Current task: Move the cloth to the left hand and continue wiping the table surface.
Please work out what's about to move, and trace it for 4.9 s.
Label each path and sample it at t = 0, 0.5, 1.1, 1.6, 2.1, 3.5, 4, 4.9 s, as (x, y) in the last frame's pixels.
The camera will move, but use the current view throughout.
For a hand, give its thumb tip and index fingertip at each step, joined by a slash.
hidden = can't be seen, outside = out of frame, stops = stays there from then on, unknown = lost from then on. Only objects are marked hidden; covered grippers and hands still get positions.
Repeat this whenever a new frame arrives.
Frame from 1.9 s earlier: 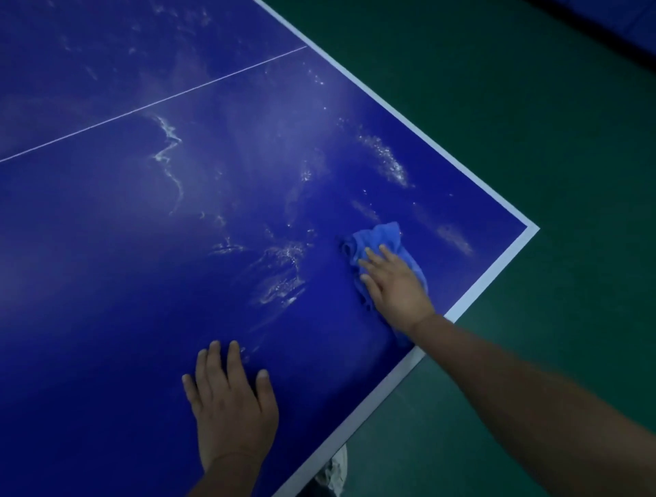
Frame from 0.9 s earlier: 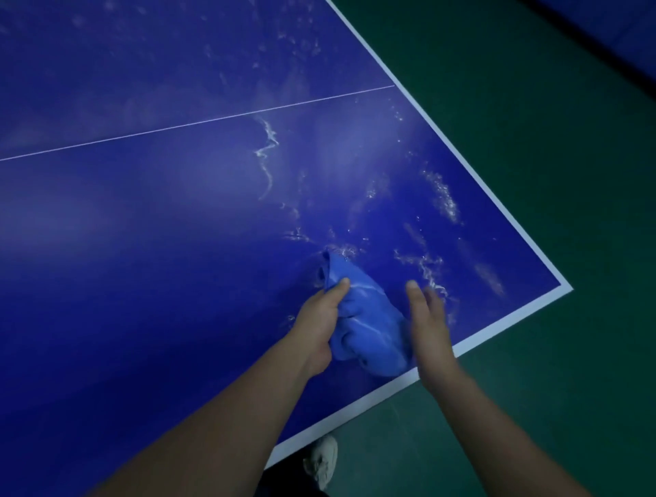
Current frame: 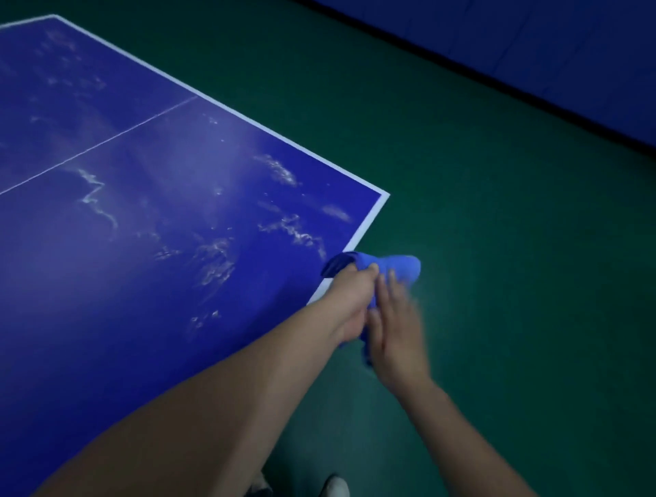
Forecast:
blue cloth: (377, 282) (382, 334) (379, 354) (362, 361) (336, 379) (173, 388) (173, 359) (238, 258)
left hand: (370, 269)/(375, 270) (382, 307)/(384, 306) (374, 327)/(389, 304) (352, 327)/(358, 311) (315, 339)/(315, 304) (100, 372)/(102, 357) (128, 372)/(118, 353) (144, 362)/(128, 344)
right hand: (385, 304)/(400, 281) (413, 339)/(410, 331) (412, 338)/(415, 325) (457, 318)/(459, 289) (364, 321)/(327, 351) (136, 424)/(133, 393) (160, 367)/(149, 345) (224, 246)/(225, 229)

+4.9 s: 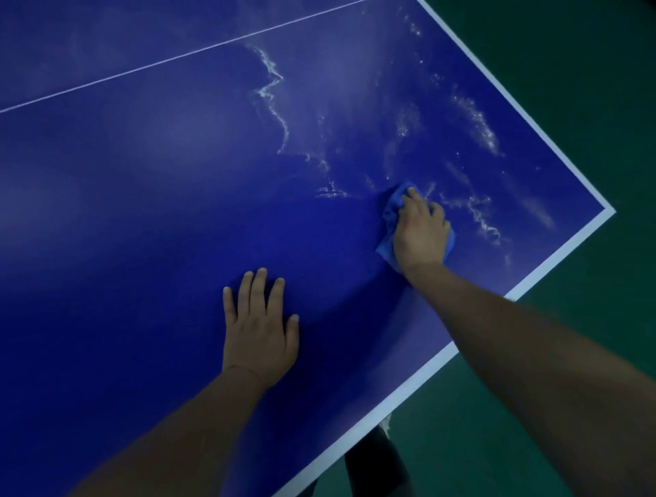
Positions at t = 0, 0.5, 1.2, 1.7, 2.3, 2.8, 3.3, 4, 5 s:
blue cloth: (412, 232) (461, 241) (467, 249) (523, 203) (433, 281) (402, 231) (372, 224) (269, 266) (285, 324)
left hand: (292, 316)/(275, 284) (346, 303)/(325, 276) (398, 273)/(371, 254) (405, 277)/(376, 257) (357, 284)/(329, 265) (283, 317)/(252, 300) (276, 319)/(252, 299) (230, 287)/(238, 274) (208, 347)/(181, 331)
right hand: (406, 211)/(409, 189) (447, 223)/(447, 214) (452, 239)/(456, 215) (510, 185)/(509, 172) (419, 278)/(409, 255) (389, 212)/(386, 202) (355, 209)/(350, 192) (264, 234)/(254, 223) (259, 346)/(248, 331)

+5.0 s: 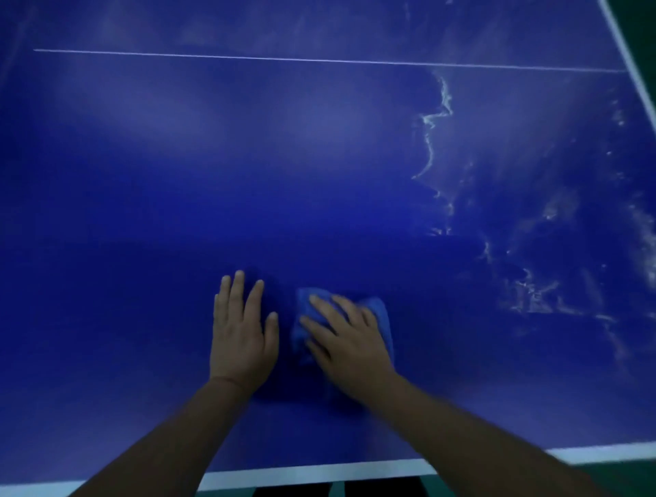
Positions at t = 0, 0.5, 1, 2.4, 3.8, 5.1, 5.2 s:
blue cloth: (341, 330) (366, 382) (431, 350) outside (650, 403) (488, 395) (478, 387)
left hand: (272, 311)/(259, 284) (321, 344)/(314, 306) (364, 348)/(352, 311) (525, 365)/(494, 330) (594, 383)/(556, 343) (429, 349)/(399, 316) (417, 347)/(386, 313)
right hand: (311, 335)/(308, 316) (327, 375)/(328, 347) (415, 336)/(413, 315) outside (632, 399)/(615, 375) (465, 403)/(451, 379) (456, 396)/(440, 370)

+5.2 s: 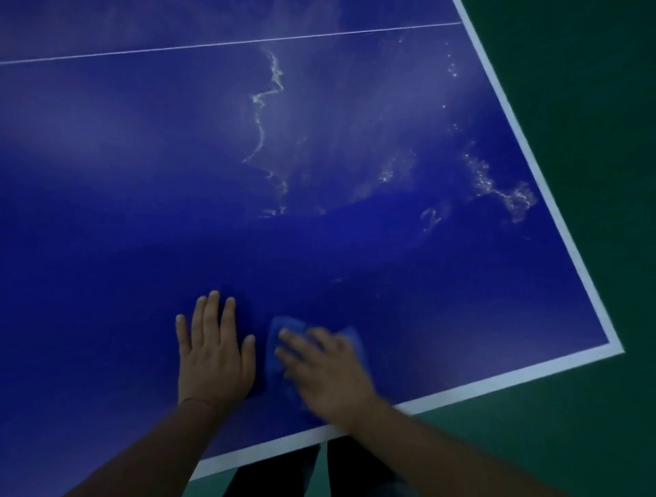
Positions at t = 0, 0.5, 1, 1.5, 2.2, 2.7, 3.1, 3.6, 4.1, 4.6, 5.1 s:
blue cloth: (316, 361) (287, 331) (228, 269) (239, 246) (241, 172) (240, 179) (260, 194) (348, 206) (467, 222) (359, 197) (228, 216)
left hand: (251, 334)/(225, 304) (255, 349)/(231, 306) (232, 333)/(215, 312) (214, 252)/(188, 205) (222, 246)/(193, 209) (223, 245)/(194, 208) (218, 243)/(189, 198) (215, 240)/(187, 197) (272, 269)/(245, 228) (271, 312)/(231, 288) (211, 315)/(178, 292)
right hand: (291, 374)/(278, 352) (258, 345)/(253, 324) (192, 274)/(201, 254) (208, 242)/(219, 225) (215, 159)/(224, 151) (217, 170)/(227, 162) (246, 175)/(257, 171) (349, 191)/(353, 191) (452, 203)/(467, 197) (336, 194)/(341, 181) (202, 230)/(201, 212)

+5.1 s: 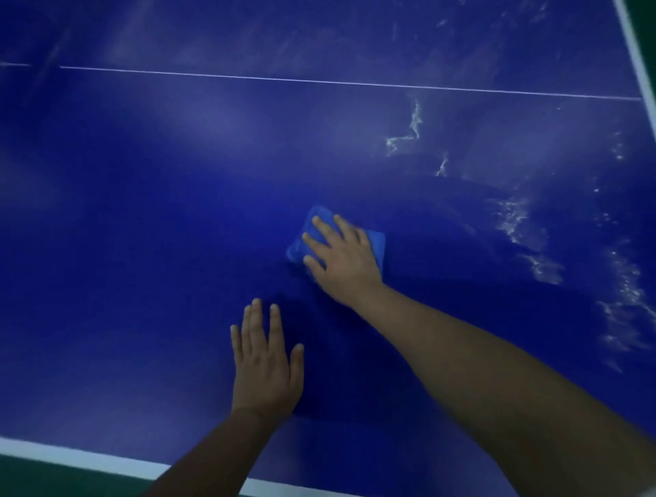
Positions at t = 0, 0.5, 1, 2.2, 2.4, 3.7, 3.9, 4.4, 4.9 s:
blue cloth: (334, 249) (448, 336) (435, 334) (338, 266) (280, 256) (567, 252) (421, 205) (328, 228) (370, 237)
left hand: (296, 342)/(273, 308) (312, 338)/(297, 301) (336, 349)/(331, 313) (246, 284)/(231, 256) (233, 267)/(214, 244) (329, 263)/(312, 227) (329, 261)/(311, 230) (303, 252)/(282, 214) (317, 277)/(296, 253)
right hand: (309, 257)/(310, 238) (465, 321)/(478, 308) (430, 345)/(433, 335) (333, 272)/(334, 252) (256, 269)/(264, 244) (566, 237)/(582, 234) (416, 199)/(428, 189) (315, 237)/(318, 218) (356, 241)/(366, 227)

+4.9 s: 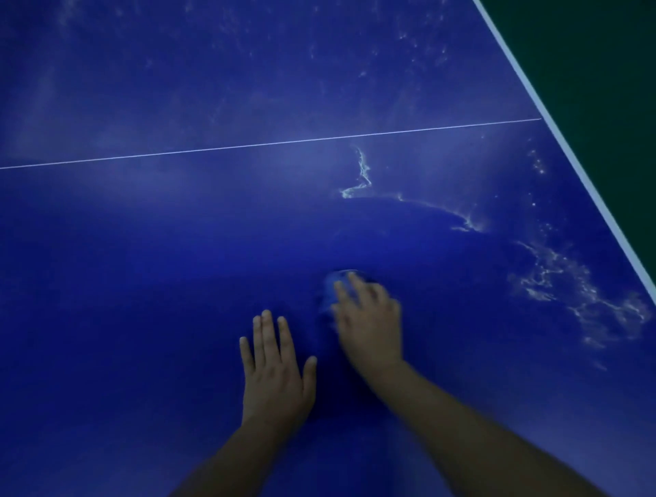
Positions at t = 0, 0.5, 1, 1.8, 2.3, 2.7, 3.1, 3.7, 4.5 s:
blue cloth: (353, 296) (465, 239) (429, 292) (608, 328) (646, 285) (560, 378) (640, 208) (504, 280) (447, 314)
left hand: (309, 353)/(278, 328) (321, 357)/(276, 316) (321, 365)/(281, 321) (469, 416)/(438, 364) (551, 414)/(510, 366) (540, 400)/(492, 360) (522, 405)/(470, 365) (429, 408)/(376, 366) (458, 442)/(385, 359)
right hand: (341, 305)/(345, 286) (458, 236)/(467, 224) (421, 298)/(428, 279) (601, 319)/(600, 306) (641, 279)/(637, 264) (551, 398)/(543, 363) (644, 196)/(641, 185) (493, 274)/(488, 252) (444, 319)/(440, 294)

